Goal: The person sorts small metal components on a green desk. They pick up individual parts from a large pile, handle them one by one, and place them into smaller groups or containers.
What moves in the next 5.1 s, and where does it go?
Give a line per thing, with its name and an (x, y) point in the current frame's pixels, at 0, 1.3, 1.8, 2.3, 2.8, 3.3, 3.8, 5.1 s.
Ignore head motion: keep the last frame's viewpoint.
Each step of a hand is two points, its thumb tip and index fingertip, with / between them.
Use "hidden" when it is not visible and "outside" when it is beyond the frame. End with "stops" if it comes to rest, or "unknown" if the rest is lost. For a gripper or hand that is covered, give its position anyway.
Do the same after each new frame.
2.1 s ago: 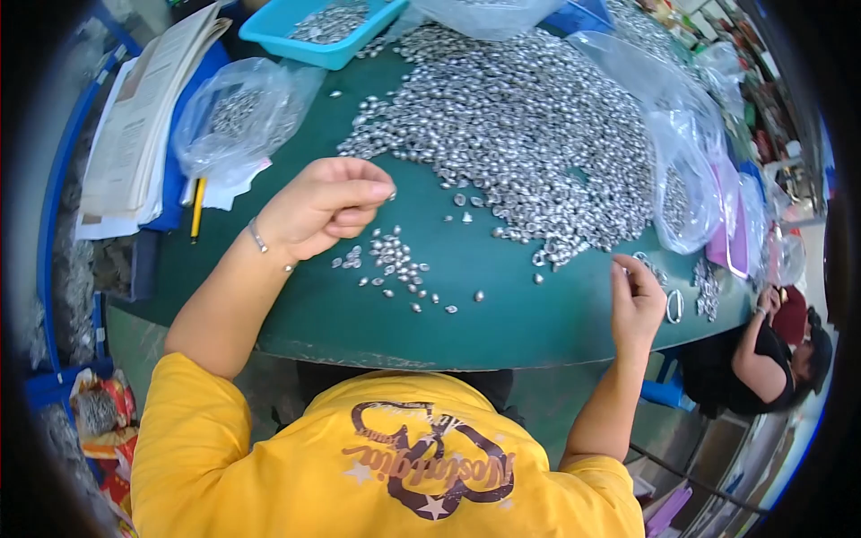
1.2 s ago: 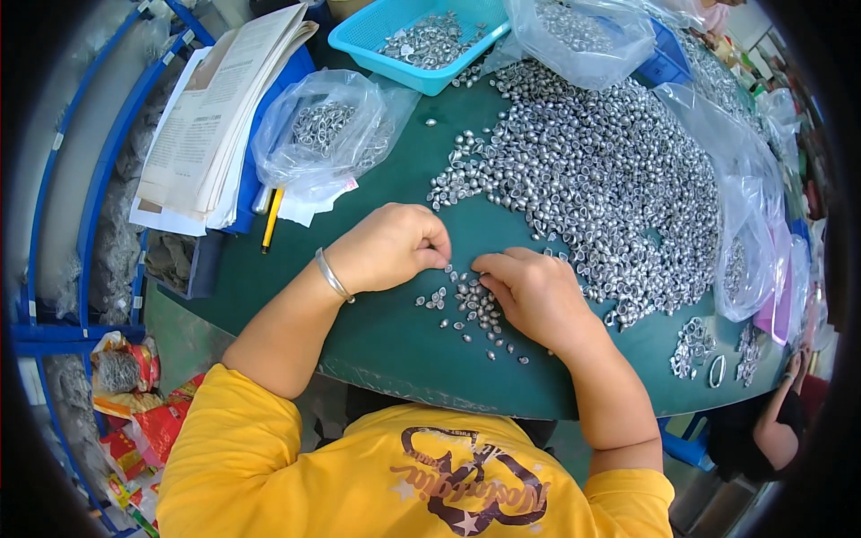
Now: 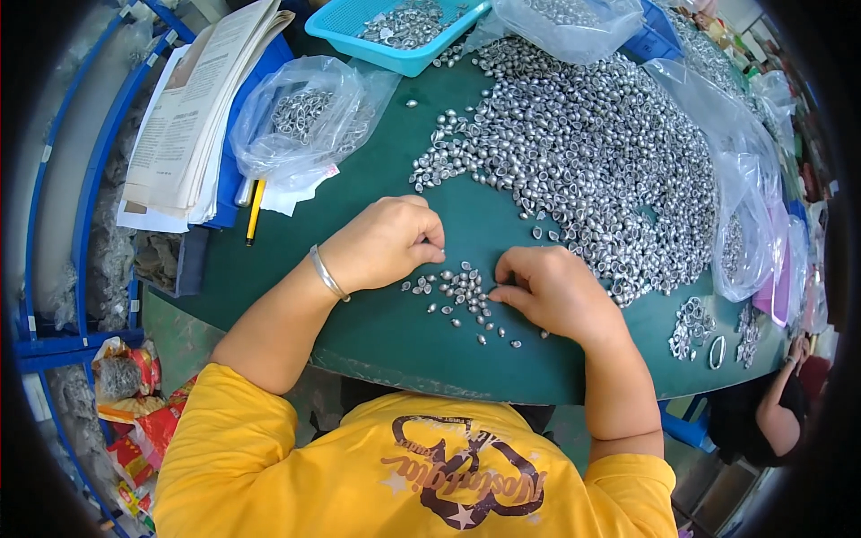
handful of silver oval parts: hidden (410, 253) (417, 240) (424, 226) hidden hidden hidden hidden
left hand: (438, 258)/(436, 246) (450, 231)/(451, 229) (457, 274)/(458, 265) (462, 257)/(462, 261) (451, 288)/(450, 286) (460, 284)/(466, 277) (453, 297)/(461, 290) (464, 307)/(469, 297)
right hand: (499, 297)/(505, 277) (512, 238)/(508, 243) (527, 252)/(524, 261) (520, 277)/(508, 281) (547, 265)/(538, 261) (494, 302)/(492, 295) (496, 292)/(492, 290) (491, 311)/(488, 302)

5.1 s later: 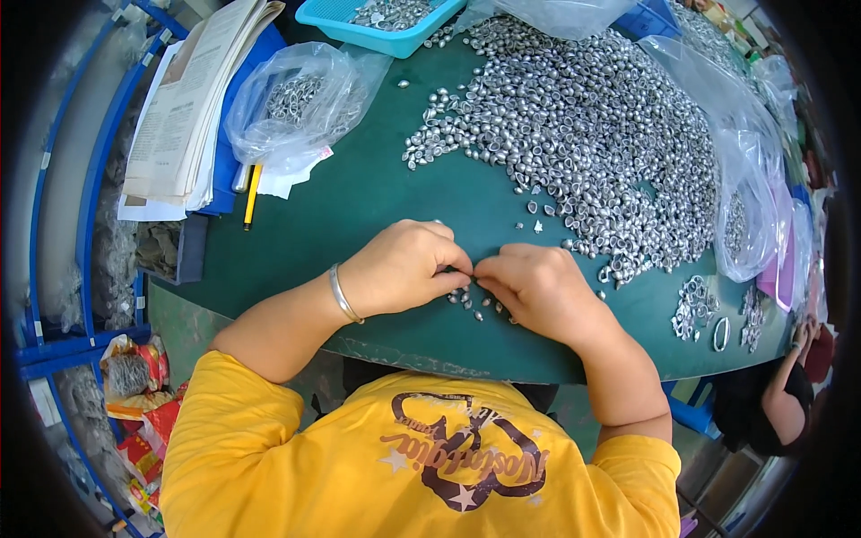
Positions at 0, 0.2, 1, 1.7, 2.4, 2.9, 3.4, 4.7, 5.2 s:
handful of silver oval parts: hidden hidden hidden (422, 256) (409, 250) (383, 237) (356, 223) hidden hidden
small silver oval part: (513, 320) (513, 320) (513, 320) (483, 316) hidden hidden hidden hidden hidden
left hand: (461, 282)/(465, 272) (458, 283)/(465, 273) (469, 248)/(477, 250) (457, 236)/(460, 250) (441, 267)/(443, 266) (415, 269)/(415, 258) (382, 205)/(388, 202) (416, 293)/(413, 274) (429, 291)/(430, 275)
right hand: (488, 286)/(485, 277) (523, 256)/(518, 262) (511, 294)/(512, 288) (490, 327)/(494, 313) (499, 282)/(495, 282) (475, 267)/(482, 267) (458, 254)/(459, 249) (474, 260)/(473, 243) (463, 253)/(462, 238)

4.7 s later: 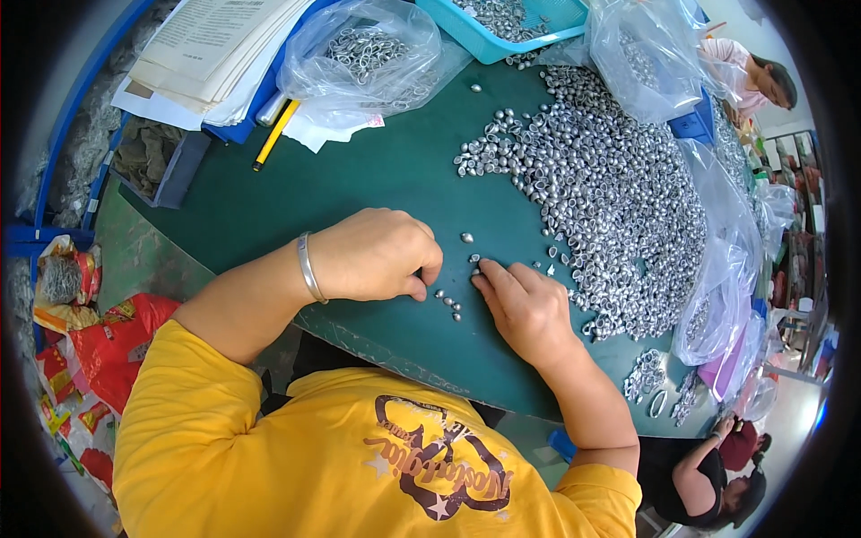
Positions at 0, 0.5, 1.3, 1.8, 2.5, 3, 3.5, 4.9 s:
handful of silver oval parts: hidden hidden hidden hidden (436, 236) (517, 268) hidden hidden
handful of silver oval parts: hidden hidden (541, 315) (550, 322) (561, 331) (519, 298) hidden hidden
left hand: (419, 297)/(421, 277) (435, 299)/(440, 284) (451, 296)/(454, 285) (445, 293)/(440, 279) (471, 276)/(450, 262) (549, 290)/(543, 281) (615, 358)/(639, 348) (493, 264)/(507, 251)
right hand: (483, 282)/(489, 266) (476, 272)/(481, 257) (533, 308)/(522, 308) (496, 306)/(502, 303) (553, 302)/(538, 312) (551, 271)/(534, 263) (626, 301)/(619, 295) (569, 365)/(569, 354)

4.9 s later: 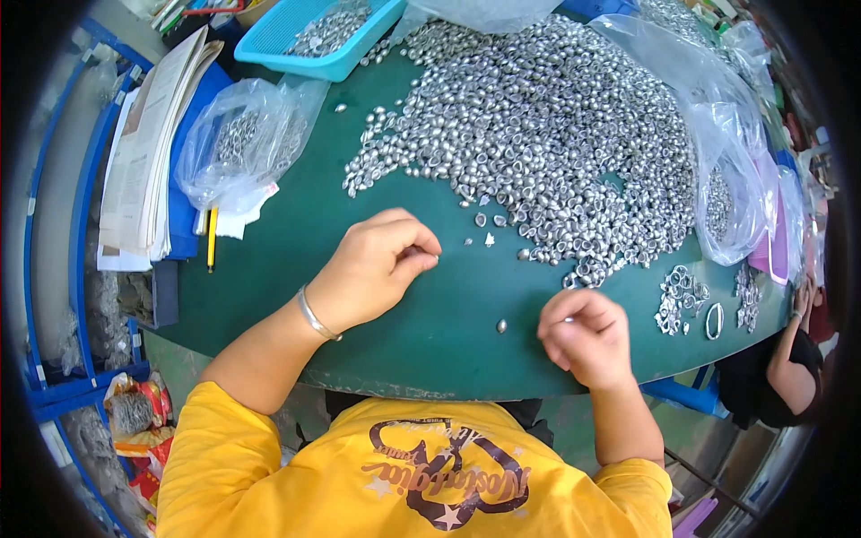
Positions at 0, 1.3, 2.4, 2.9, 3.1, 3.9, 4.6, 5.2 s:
left hand: (428, 260)/(434, 242) (478, 219)/(479, 220) (470, 196)/(484, 194) (500, 212)/(498, 201) (496, 204)/(494, 200) (503, 197)/(499, 193) (505, 203)/(499, 203) (496, 195)/(498, 183)
right hand: (549, 335)/(548, 322) (567, 228)/(572, 224) (529, 198)/(528, 188) (530, 202)/(528, 194) (516, 205)/(520, 203) (518, 213)/(515, 204) (524, 202)/(523, 200) (514, 197)/(518, 196)

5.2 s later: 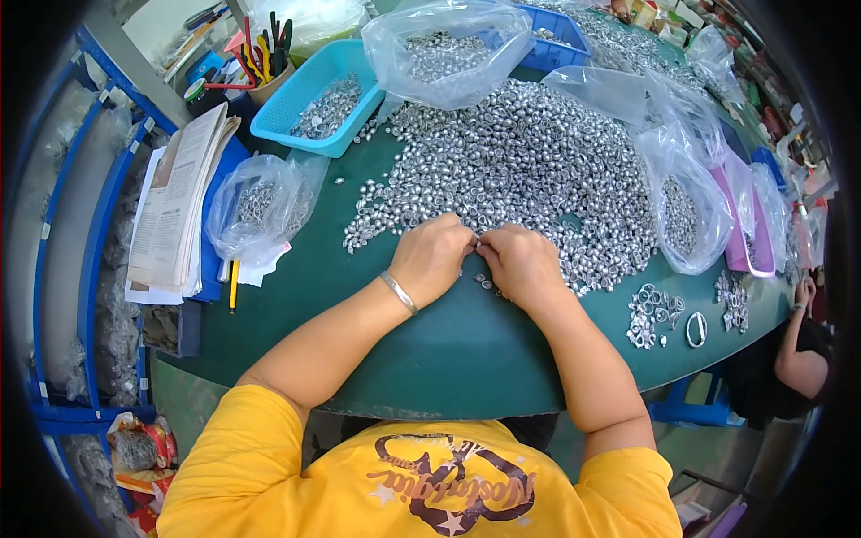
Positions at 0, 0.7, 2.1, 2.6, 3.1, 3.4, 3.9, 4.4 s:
small silver oval part: hidden (466, 391) (495, 388) hidden hidden hidden hidden hidden
left hand: (469, 246)/(470, 236) (469, 267)/(469, 261) (479, 394)/(478, 387) (509, 384)/(507, 374) (502, 365)/(495, 358) (372, 239)/(377, 247) (415, 279)/(423, 252) (391, 230)/(392, 227)
right hand: (484, 247)/(488, 245) (497, 279)/(493, 274) (499, 274)/(501, 272) (560, 224)/(550, 230) (511, 266)/(512, 262) (495, 241)/(491, 234) (455, 260)/(436, 240) (456, 233)/(451, 225)

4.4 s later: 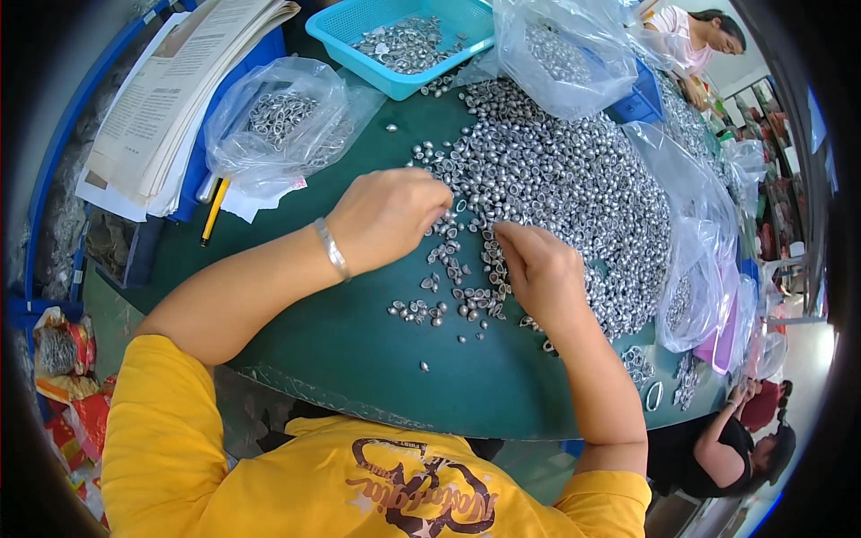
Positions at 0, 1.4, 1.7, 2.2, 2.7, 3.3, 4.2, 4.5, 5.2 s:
left hand: (438, 211)/(439, 207) (453, 221)/(448, 217) (443, 234)/(445, 230) (446, 221)/(446, 214) (462, 286)/(467, 277) (477, 226)/(477, 225) (422, 285)/(425, 271) (433, 281)/(440, 271) (439, 234)/(437, 229)
right hand: (506, 241)/(503, 231) (483, 254)/(485, 250) (488, 257)/(486, 251) (466, 277)/(470, 268) (477, 288)/(481, 279) (491, 273)/(500, 263) (462, 269)/(462, 265) (465, 274)/(464, 268) (456, 286)/(457, 281)

